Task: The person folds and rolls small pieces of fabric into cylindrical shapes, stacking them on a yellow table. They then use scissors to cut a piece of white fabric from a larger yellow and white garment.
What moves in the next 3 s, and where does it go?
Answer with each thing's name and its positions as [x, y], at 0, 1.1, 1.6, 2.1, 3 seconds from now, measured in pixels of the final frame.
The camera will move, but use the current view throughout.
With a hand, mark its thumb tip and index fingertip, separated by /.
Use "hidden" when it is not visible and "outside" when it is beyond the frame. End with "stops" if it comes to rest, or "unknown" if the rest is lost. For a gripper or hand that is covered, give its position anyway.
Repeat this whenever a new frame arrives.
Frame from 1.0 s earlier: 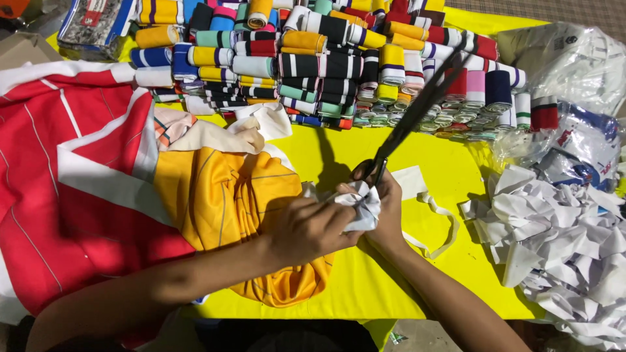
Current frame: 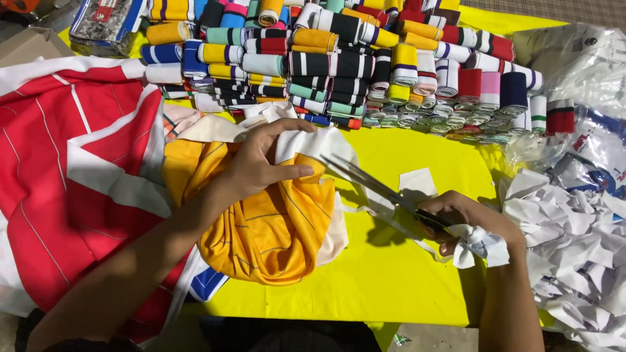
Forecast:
small bunch of white fabric scraps: [476, 244] [463, 233] [466, 233] [465, 236] [462, 237]
left hand: [311, 170]/[312, 133] [322, 172]/[312, 147] [326, 185]/[332, 162] [327, 194]/[335, 161] [333, 190]/[337, 164]
right hand: [444, 250]/[430, 210] [428, 240]/[416, 208] [423, 238]/[421, 232] [422, 240]/[425, 235] [418, 243]/[430, 236]

